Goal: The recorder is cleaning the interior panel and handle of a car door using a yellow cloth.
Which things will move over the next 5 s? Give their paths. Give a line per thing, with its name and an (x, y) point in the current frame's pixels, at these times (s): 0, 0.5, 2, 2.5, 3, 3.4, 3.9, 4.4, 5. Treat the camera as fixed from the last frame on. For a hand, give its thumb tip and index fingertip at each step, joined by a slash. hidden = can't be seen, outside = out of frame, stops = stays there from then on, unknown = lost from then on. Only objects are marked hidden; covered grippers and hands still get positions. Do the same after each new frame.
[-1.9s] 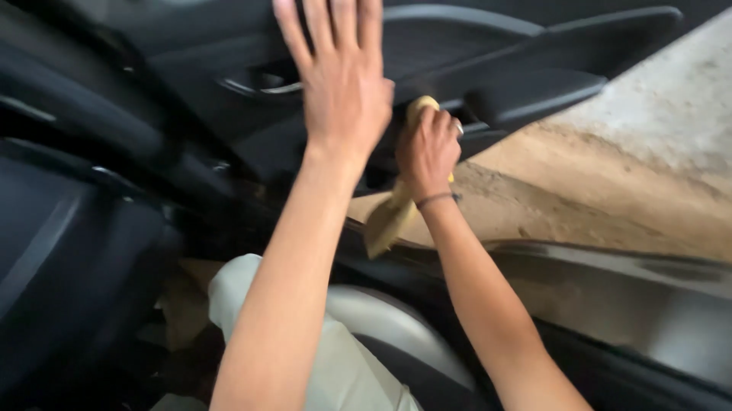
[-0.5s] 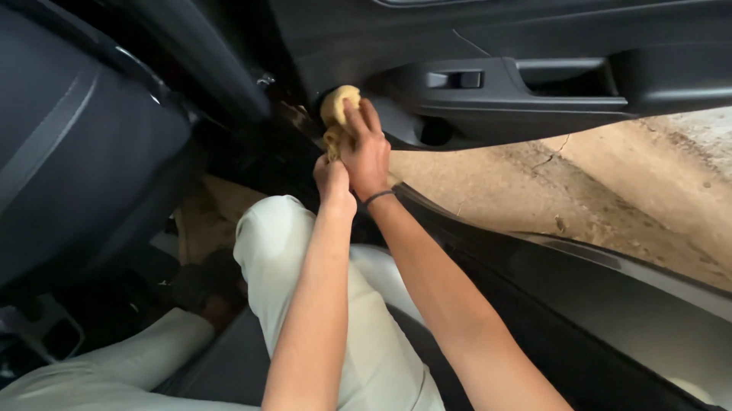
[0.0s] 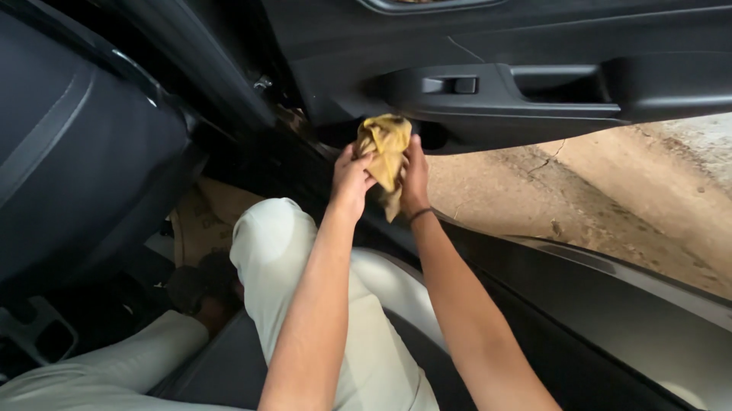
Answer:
yellow cloth: (387, 154) (389, 169) (422, 162) (378, 137) (404, 175) (377, 130) (348, 128) (371, 169) (368, 173)
left hand: (371, 154)/(370, 140) (382, 147)/(383, 147) (420, 169)/(404, 159) (368, 155)/(369, 151) (384, 154)/(380, 159) (348, 142)/(356, 145) (303, 147)/(313, 150) (327, 143)/(343, 143) (343, 133)/(338, 132)
right hand: (414, 138)/(400, 134) (389, 174)/(442, 122) (431, 124)/(423, 124) (382, 136)/(402, 113) (397, 136)/(423, 122) (377, 139)/(392, 113) (343, 132)/(353, 130) (385, 147)/(371, 140) (391, 145)/(374, 143)

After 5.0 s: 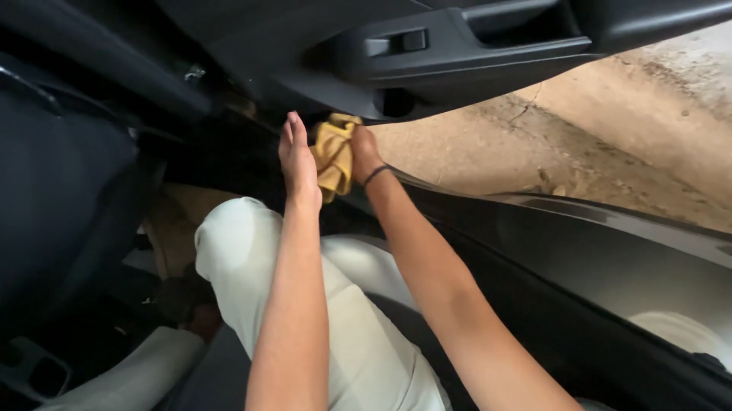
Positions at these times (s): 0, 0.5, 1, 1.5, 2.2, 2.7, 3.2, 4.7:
yellow cloth: (334, 154) (461, 123) (396, 158) (372, 163) (663, 71) (668, 53) outside outside
left hand: (291, 117)/(290, 115) (313, 122)/(296, 108) (401, 154)/(385, 116) (479, 123)/(485, 74) (476, 95)/(470, 67) (471, 88)/(466, 64) (460, 98)/(465, 62) (442, 67)/(444, 27)
right hand: (353, 121)/(335, 121) (488, 107)/(502, 106) (414, 135)/(417, 140) (466, 119)/(462, 108) (638, 82)/(687, 70) (670, 43)/(728, 22) outside outside

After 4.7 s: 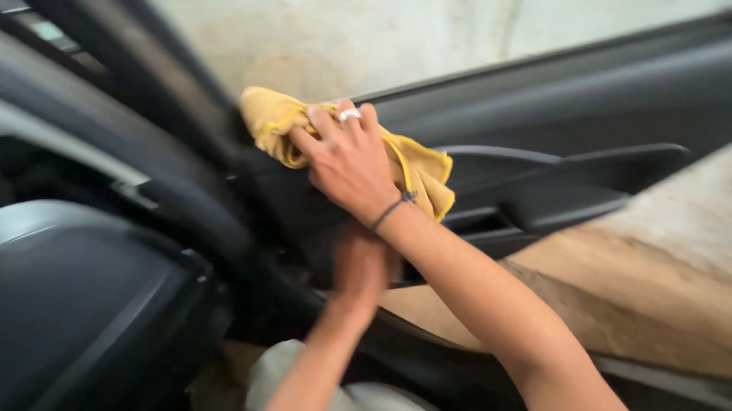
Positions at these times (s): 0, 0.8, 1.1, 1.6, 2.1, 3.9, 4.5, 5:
yellow cloth: (343, 143) (669, 84) (702, 84) outside (492, 88) outside (150, 199) (252, 255)
left hand: (397, 236)/(395, 216) (429, 183)/(400, 119) (422, 182)/(392, 120) (422, 179)/(391, 117) (421, 180)/(395, 120) outside (169, 267)/(137, 237) (271, 299)/(249, 278)
right hand: (320, 152)/(301, 130) (697, 86)/(698, 57) outside outside (446, 79)/(469, 51) unknown

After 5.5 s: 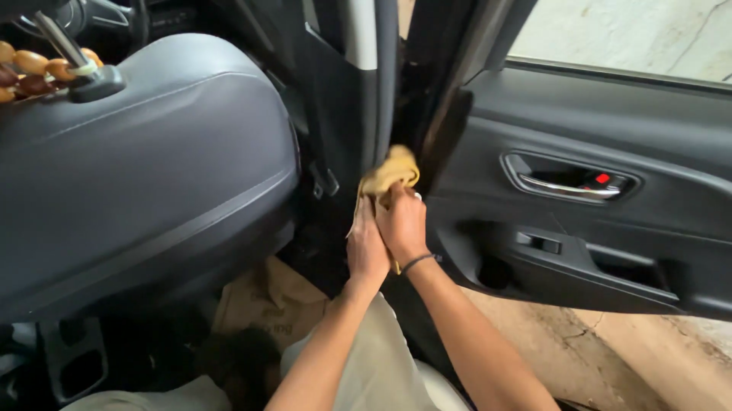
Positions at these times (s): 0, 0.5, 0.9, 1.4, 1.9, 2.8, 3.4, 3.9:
yellow cloth: (387, 177) outside (446, 116) (401, 214) (405, 240) (305, 125) (361, 247) (358, 90)
left hand: (388, 222)/(366, 193) (534, 86)/outside (461, 197)/(453, 165) (409, 253)/(403, 244) (402, 227)/(398, 211) (331, 205)/(308, 172) (350, 243)/(346, 228) (382, 183)/(362, 141)
right hand: (377, 200)/(391, 196) outside (458, 153)/(462, 134) (406, 234)/(409, 234) (401, 235)/(405, 233) (311, 152)/(309, 128) (345, 236)/(340, 215) (370, 129)/(363, 102)

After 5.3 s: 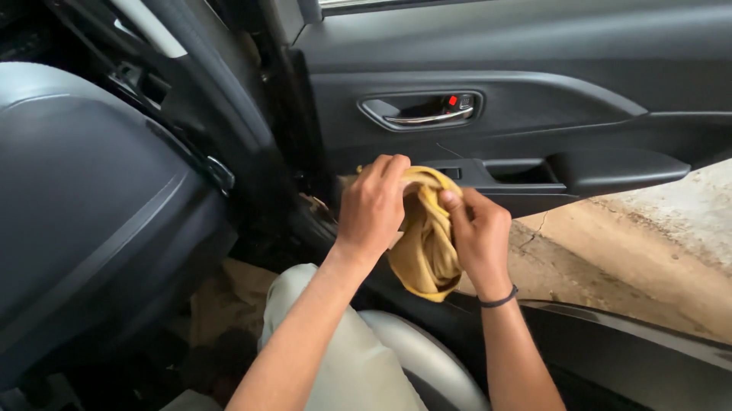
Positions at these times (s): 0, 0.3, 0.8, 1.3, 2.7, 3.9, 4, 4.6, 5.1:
yellow cloth: (426, 234) (443, 209) (440, 243) (442, 165) (424, 164) (638, 98) (678, 108) (656, 77) (465, 60)
chrome door handle lever: (429, 118) (429, 118) (443, 134) (437, 142) hidden hidden hidden hidden (446, 103)
left hand: (403, 179)/(405, 168) (422, 148)/(409, 112) (433, 155)/(423, 145) (416, 160)/(417, 151) (376, 139)/(384, 110) (494, 106)/(491, 23) (482, 98)/(492, 20) (457, 67)/(460, 17) (392, 88)/(381, 21)
right hand: (442, 193)/(447, 199) (485, 178)/(472, 196) (463, 180)/(448, 176) (403, 185)/(407, 170) (385, 137)/(389, 127) (638, 36)/outside (690, 34)/outside (667, 10)/outside (424, 19)/outside

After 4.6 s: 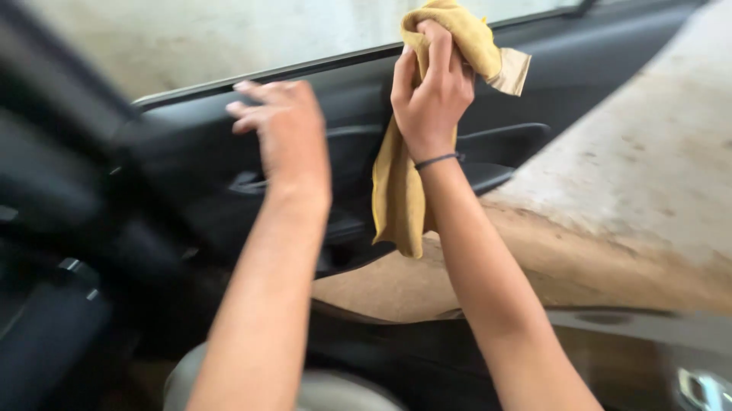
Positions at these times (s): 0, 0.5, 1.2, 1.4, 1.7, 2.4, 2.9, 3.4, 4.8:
yellow cloth: (429, 97) (273, 122) (189, 146) (171, 138) (173, 159) (157, 126) (200, 140) (323, 114) (274, 135)
left hand: (285, 122)/(266, 83) (227, 158)/(186, 107) (144, 174)/(106, 125) (148, 177)/(112, 126) (152, 188)/(121, 131) (163, 192)/(137, 138) (165, 183)/(127, 132) (184, 160)/(157, 130) (223, 144)/(186, 116)
right hand: (413, 47)/(426, 23) (222, 97)/(209, 60) (118, 131)/(103, 85) (105, 135)/(74, 87) (125, 93)/(54, 46) (85, 80)/(62, 35) (173, 139)/(157, 113) (296, 91)/(288, 56) (239, 107)/(229, 88)

